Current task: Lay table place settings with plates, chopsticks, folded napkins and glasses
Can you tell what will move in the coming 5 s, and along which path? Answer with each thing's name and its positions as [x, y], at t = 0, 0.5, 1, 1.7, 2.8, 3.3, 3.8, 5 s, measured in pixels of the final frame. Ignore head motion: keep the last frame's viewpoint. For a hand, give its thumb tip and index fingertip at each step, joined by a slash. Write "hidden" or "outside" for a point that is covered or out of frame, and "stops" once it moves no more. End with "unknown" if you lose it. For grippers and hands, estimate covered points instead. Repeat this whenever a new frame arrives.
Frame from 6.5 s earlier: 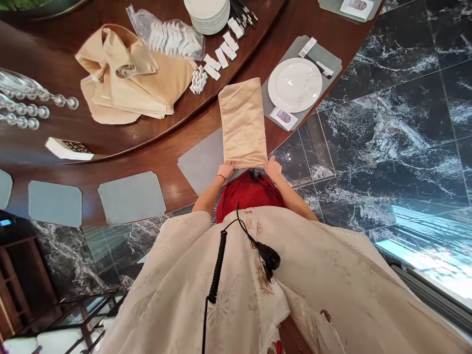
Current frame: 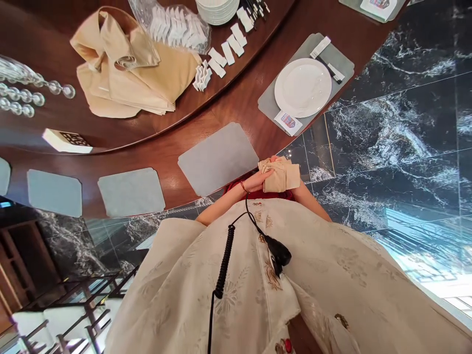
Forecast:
beige cloth napkin: [279, 175] [275, 165] [269, 147] [267, 147] [277, 151] [292, 130] [319, 82] [307, 81]
left hand: [273, 167]/[280, 165] [265, 156]/[267, 157] [263, 142]/[258, 145] [264, 146]/[265, 142] [269, 158]/[265, 153] [289, 142]/[287, 136] [302, 103]/[300, 97] [279, 119]/[278, 121]

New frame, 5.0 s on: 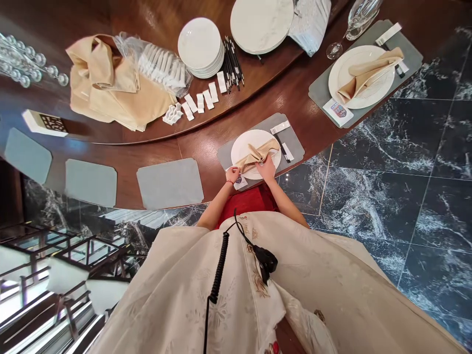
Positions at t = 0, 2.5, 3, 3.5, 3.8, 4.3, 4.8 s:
large white dinner plate: [262, 20] [262, 20] [262, 20] [234, 64] [223, 73] [169, 162] [169, 188]
large round wooden turntable: [140, 20] outside outside outside stops
left hand: [240, 168]/[240, 169] [129, 148]/[135, 148] [112, 143]/[120, 148] [130, 155]/[130, 154] [157, 177]/[158, 176] [162, 174]/[167, 171] [163, 186]/[165, 183]
right hand: [256, 162]/[262, 158] [245, 70]/[247, 70] [219, 86]/[223, 94] [239, 84]/[241, 90] [223, 93]/[229, 95] [192, 177]/[198, 170] [199, 187]/[203, 184]

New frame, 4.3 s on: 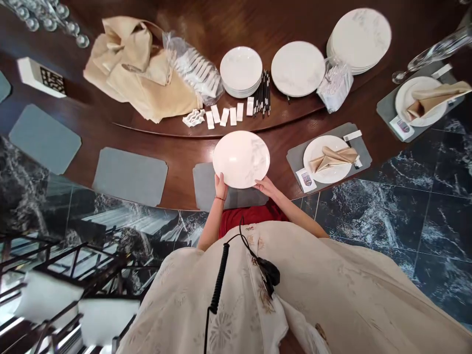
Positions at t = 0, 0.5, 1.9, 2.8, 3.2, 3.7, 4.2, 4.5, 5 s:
large white dinner plate: [241, 159] [224, 193] [227, 187] stops
small white plate: [241, 68] [241, 68] [241, 68] [240, 76] [235, 134] [237, 184] [228, 183] stops
left hand: [221, 172]/[221, 169] [212, 185]/[209, 184] [210, 188]/[209, 182] [211, 190]/[211, 187] [197, 178]/[198, 175] [227, 186]/[226, 186] [219, 186]/[218, 187] [220, 190]/[214, 189] [214, 188]/[210, 189]
right hand: [254, 177]/[257, 171] [250, 189]/[252, 186] [254, 182]/[256, 181] [244, 94]/[245, 99] [253, 133]/[256, 133] [244, 167]/[246, 168] [247, 184]/[248, 186] [246, 183]/[249, 184] [247, 181]/[251, 178]

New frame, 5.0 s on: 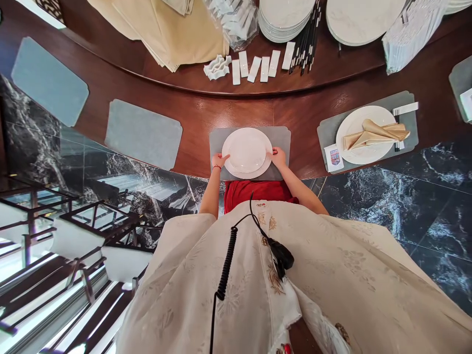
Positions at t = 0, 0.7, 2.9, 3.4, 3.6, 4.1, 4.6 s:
white rectangular chopstick rest: [288, 55] [288, 55] [280, 142] stops
pair of black chopsticks: hidden hidden hidden hidden hidden [308, 52] [312, 71]
left hand: [229, 155]/[224, 156] [229, 153]/[223, 155] [221, 146]/[221, 153] [214, 146]/[213, 149] [214, 138]/[212, 136] [222, 134]/[220, 134] [225, 137]/[223, 135]
right hand: [265, 151]/[270, 150] [264, 155]/[268, 152] [276, 142]/[277, 144] [276, 146]/[279, 150] unknown

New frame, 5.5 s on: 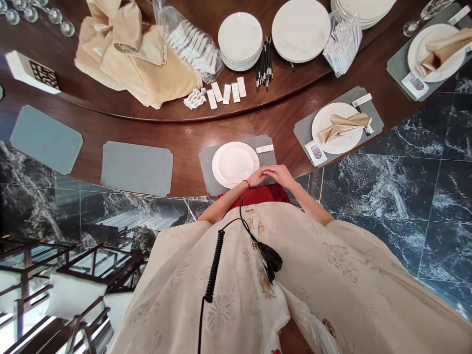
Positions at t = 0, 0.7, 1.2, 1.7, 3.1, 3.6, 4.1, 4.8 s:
pair of black chopsticks: [265, 173] [263, 168] [261, 165] stops
small white toothpick packet: hidden hidden hidden hidden hidden [329, 20] [271, 161] [266, 171]
left hand: [271, 173]/[272, 171] [236, 166]/[236, 165] [238, 169]/[238, 169] [238, 170]/[238, 170] [248, 157]/[248, 162] unknown

